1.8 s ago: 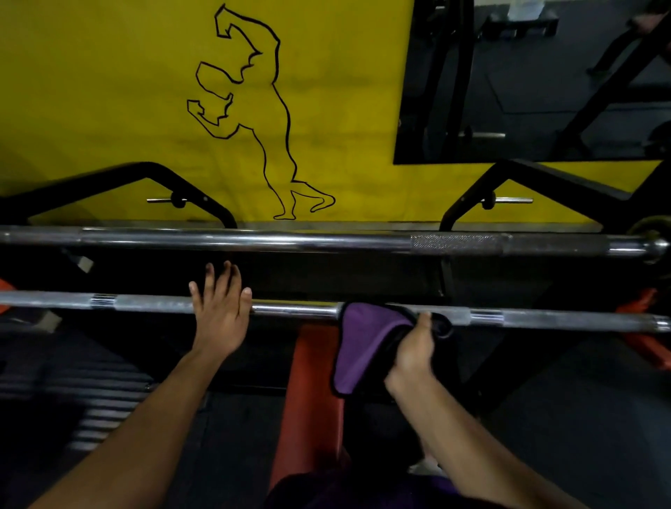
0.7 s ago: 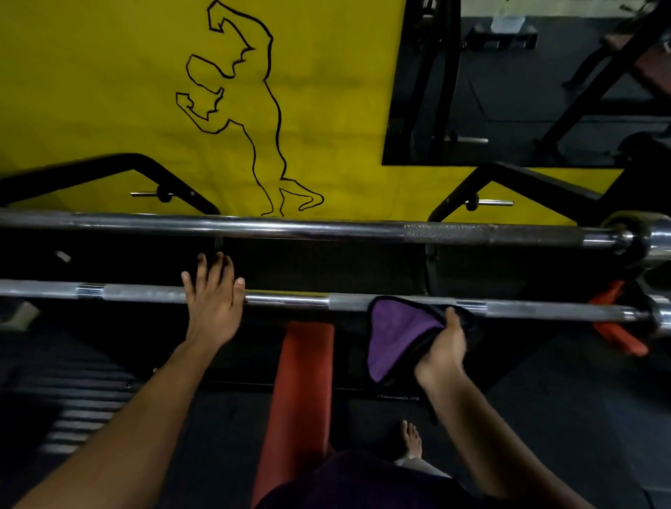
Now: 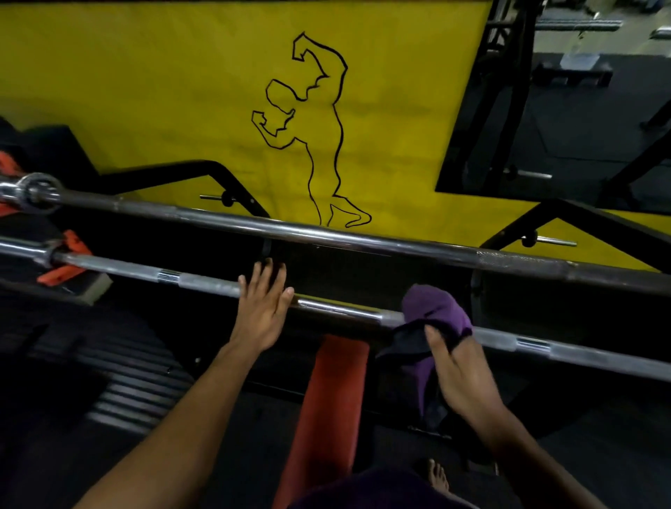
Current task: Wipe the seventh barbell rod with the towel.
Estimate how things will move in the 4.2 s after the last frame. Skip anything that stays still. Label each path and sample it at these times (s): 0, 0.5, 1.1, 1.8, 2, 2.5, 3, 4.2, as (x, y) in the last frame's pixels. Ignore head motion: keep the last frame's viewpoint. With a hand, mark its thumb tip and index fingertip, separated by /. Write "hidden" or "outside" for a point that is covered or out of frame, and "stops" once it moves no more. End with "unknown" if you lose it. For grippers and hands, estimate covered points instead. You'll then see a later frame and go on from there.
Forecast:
purple and gray towel: (428, 336) (386, 325) (309, 311) (302, 312) (345, 320) (296, 312) (380, 351) (367, 386)
left hand: (284, 290)/(276, 266) (246, 296)/(237, 273) (239, 274)/(217, 261) (239, 275)/(220, 262) (239, 275)/(220, 263) (240, 276)/(222, 263) (241, 276)/(225, 260) (358, 359)/(355, 337)
right hand: (419, 323)/(417, 305) (386, 356)/(376, 304) (304, 334)/(291, 284) (299, 331)/(281, 280) (340, 340)/(323, 285) (298, 326)/(270, 296) (390, 338)/(370, 314) (362, 372)/(368, 355)

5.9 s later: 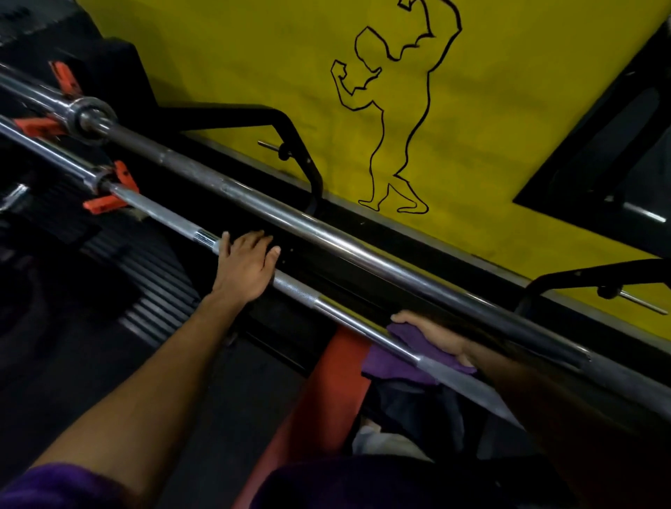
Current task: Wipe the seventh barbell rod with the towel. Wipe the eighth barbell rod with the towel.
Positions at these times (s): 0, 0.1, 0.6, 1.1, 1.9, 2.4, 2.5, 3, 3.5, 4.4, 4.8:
purple and gray towel: (411, 367) (408, 367) (350, 341) (326, 326) (324, 301) (349, 448) outside outside hidden hidden hidden
left hand: (277, 248)/(273, 239) (271, 246)/(268, 238) (269, 246)/(268, 239) (268, 244)/(261, 232) (262, 263)/(251, 240) (338, 448)/(298, 391) (359, 486)/(342, 465) outside unknown
right hand: (385, 318)/(393, 337) (373, 312)/(377, 330) (336, 291)/(335, 311) (310, 281)/(315, 299) (311, 308)/(310, 291) (351, 443)/(330, 435) (367, 475)/(349, 487) outside unknown

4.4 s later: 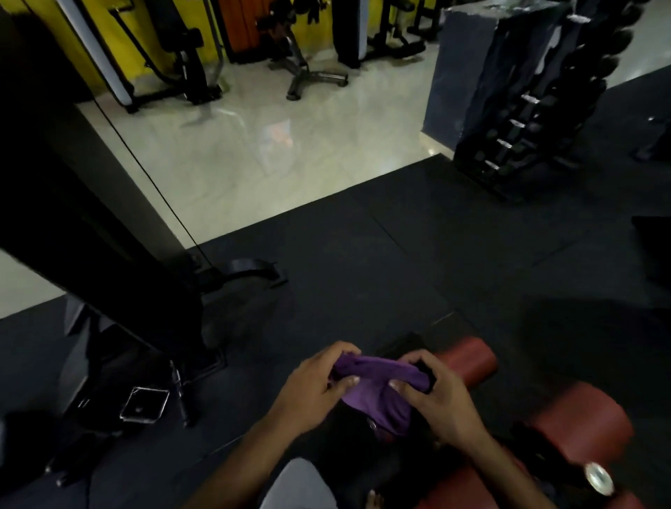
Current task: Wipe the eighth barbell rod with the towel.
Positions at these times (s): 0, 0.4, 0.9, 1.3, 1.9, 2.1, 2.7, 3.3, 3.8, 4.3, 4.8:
purple and gray towel: (381, 390) (346, 272) (442, 215) (554, 200) outside outside outside outside hidden hidden hidden
left hand: (356, 378)/(361, 357) (335, 265)/(341, 253) (441, 201)/(450, 197) (552, 188)/(559, 185) outside outside outside outside unknown
right hand: (397, 387)/(401, 376) (349, 261)/(366, 258) (461, 226)/(474, 214) (574, 211)/(583, 207) outside outside outside unknown

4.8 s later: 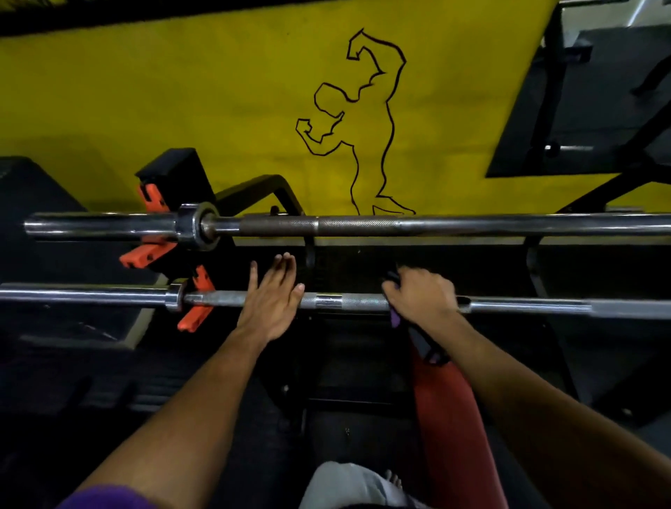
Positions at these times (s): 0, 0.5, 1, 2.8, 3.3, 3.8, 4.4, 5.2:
purple and gray towel: (413, 320) (421, 299) (350, 293) (444, 313) (434, 313) (423, 314) (328, 322) (320, 357)
left hand: (299, 285)/(288, 256) (286, 287)/(264, 271) (291, 288)/(261, 268) (270, 288)/(260, 273) (269, 289)/(260, 267) (270, 288)/(261, 267) (272, 290)/(262, 272) (269, 289)/(258, 266)
right hand: (391, 280)/(400, 283) (420, 325)/(423, 296) (340, 311)/(351, 292) (463, 315)/(453, 303) unknown

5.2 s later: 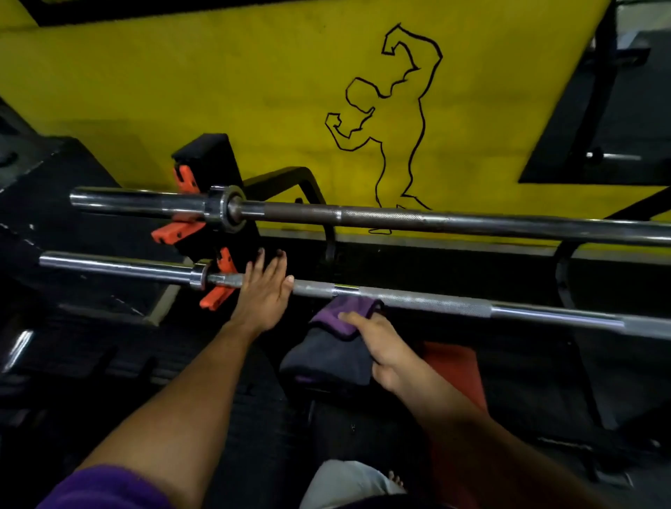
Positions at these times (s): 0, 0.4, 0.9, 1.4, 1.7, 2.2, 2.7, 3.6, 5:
purple and gray towel: (333, 346) (344, 293) (311, 285) (295, 286) (271, 281) (285, 282) (301, 294) (321, 352) (275, 293)
left hand: (289, 276)/(279, 253) (271, 297)/(257, 268) (265, 301)/(252, 267) (254, 295)/(249, 262) (228, 276)/(214, 258) (225, 276)/(213, 257) (226, 280)/(214, 261) (224, 291)/(215, 260) (192, 282)/(207, 256)
right hand: (339, 317)/(336, 315) (352, 320)/(346, 280) (320, 313)/(319, 273) (293, 304)/(296, 266) (286, 307)/(280, 269) (294, 308)/(292, 266) (327, 331)/(310, 283) (321, 337)/(344, 322) (274, 272)/(291, 285)

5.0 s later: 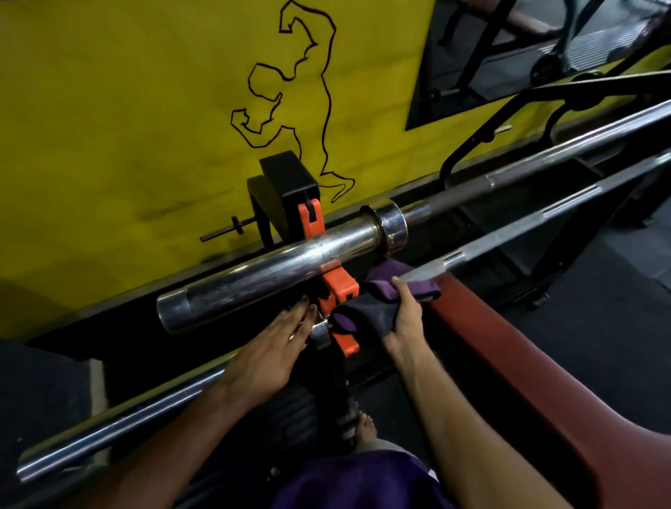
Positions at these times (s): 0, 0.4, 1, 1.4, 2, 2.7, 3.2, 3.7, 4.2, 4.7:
purple and gray towel: (383, 301) (425, 299) (364, 326) (355, 315) (342, 314) (340, 311) (420, 323) (366, 315) (370, 319) (375, 328)
left hand: (300, 344)/(308, 306) (301, 343)/(308, 306) (290, 350)/(297, 313) (292, 351)/(299, 312) (290, 351)/(298, 312) (291, 353)/(297, 314) (292, 352)/(296, 312) (292, 350)/(297, 310) (292, 349)/(297, 310) (276, 356)/(276, 309)
right hand: (384, 279)/(378, 288) (420, 275)/(421, 278) (331, 320)/(339, 305) (341, 331)/(327, 305) (343, 333)/(335, 313) (337, 333)/(338, 311) (437, 300)/(437, 293) (384, 297)/(355, 297) (391, 296)/(371, 292) (395, 306)/(379, 312)

